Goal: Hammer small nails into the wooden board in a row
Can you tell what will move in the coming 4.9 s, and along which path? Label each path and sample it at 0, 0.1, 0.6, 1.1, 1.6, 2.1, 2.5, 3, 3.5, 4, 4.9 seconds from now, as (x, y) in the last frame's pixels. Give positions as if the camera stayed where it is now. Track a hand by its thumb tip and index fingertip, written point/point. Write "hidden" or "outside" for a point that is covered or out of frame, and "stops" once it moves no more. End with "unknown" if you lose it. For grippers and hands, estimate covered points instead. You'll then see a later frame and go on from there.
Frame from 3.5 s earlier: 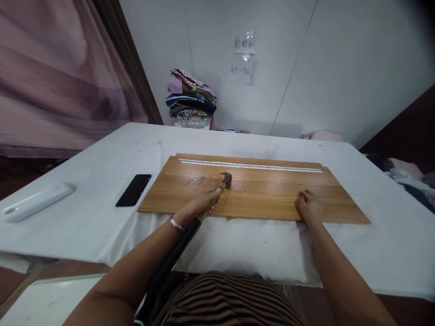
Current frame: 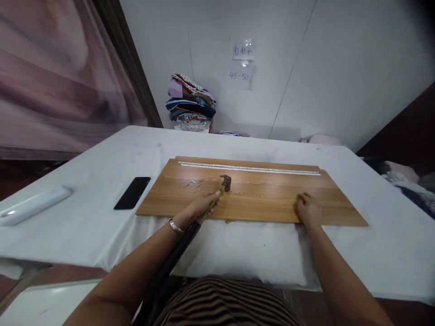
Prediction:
claw hammer with yellow and black handle: (199, 223) (199, 223) (200, 217) (225, 195) (259, 213) (249, 227) (249, 227) (248, 228) (250, 229) (248, 228) (254, 230)
left hand: (223, 190)/(218, 201) (224, 190)/(218, 201) (225, 184)/(222, 189) (231, 164)/(231, 169) (239, 177)/(239, 184) (221, 195)/(223, 191) (221, 195)/(222, 190) (221, 195)/(222, 194) (222, 195)/(222, 197) (219, 195)/(220, 197) (219, 197)/(220, 199)

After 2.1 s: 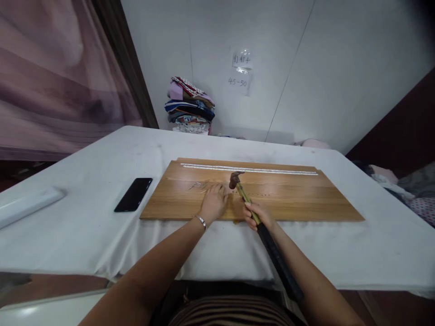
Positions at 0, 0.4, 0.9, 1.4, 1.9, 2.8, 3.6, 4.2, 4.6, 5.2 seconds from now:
claw hammer with yellow and black handle: (260, 225) (258, 225) (258, 226) (259, 227) (258, 226) (264, 228) (284, 214) (284, 210) stops
small metal nail: hidden hidden hidden hidden hidden hidden hidden hidden (221, 187) (235, 191)
left hand: (226, 195)/(227, 191) (226, 195)/(227, 191) (226, 195)/(226, 194) (227, 196)/(226, 197) (224, 195)/(225, 197) (224, 198)/(225, 199) (199, 192)/(201, 197) (202, 191)/(203, 194) (218, 190)/(219, 189) (234, 189)/(235, 191)
right hand: (244, 203)/(241, 202) (242, 206)/(241, 204) (243, 206)/(242, 205) (243, 207)/(242, 207) (241, 206)/(239, 204) (248, 206)/(245, 205) (280, 195)/(281, 193) (281, 193)/(282, 190) (280, 192)/(280, 190) (278, 192)/(278, 190)

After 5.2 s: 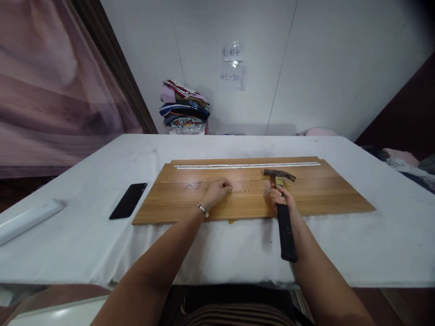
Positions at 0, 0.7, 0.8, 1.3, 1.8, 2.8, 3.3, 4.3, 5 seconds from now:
claw hammer with yellow and black handle: (282, 206) (282, 206) (282, 207) (277, 217) (268, 228) (264, 228) stops
right hand: (276, 187)/(276, 185) (275, 187)/(274, 186) (275, 187)/(272, 186) (267, 194)/(258, 190) (254, 204)/(247, 206) (249, 203)/(243, 204) (250, 202)/(243, 201) stops

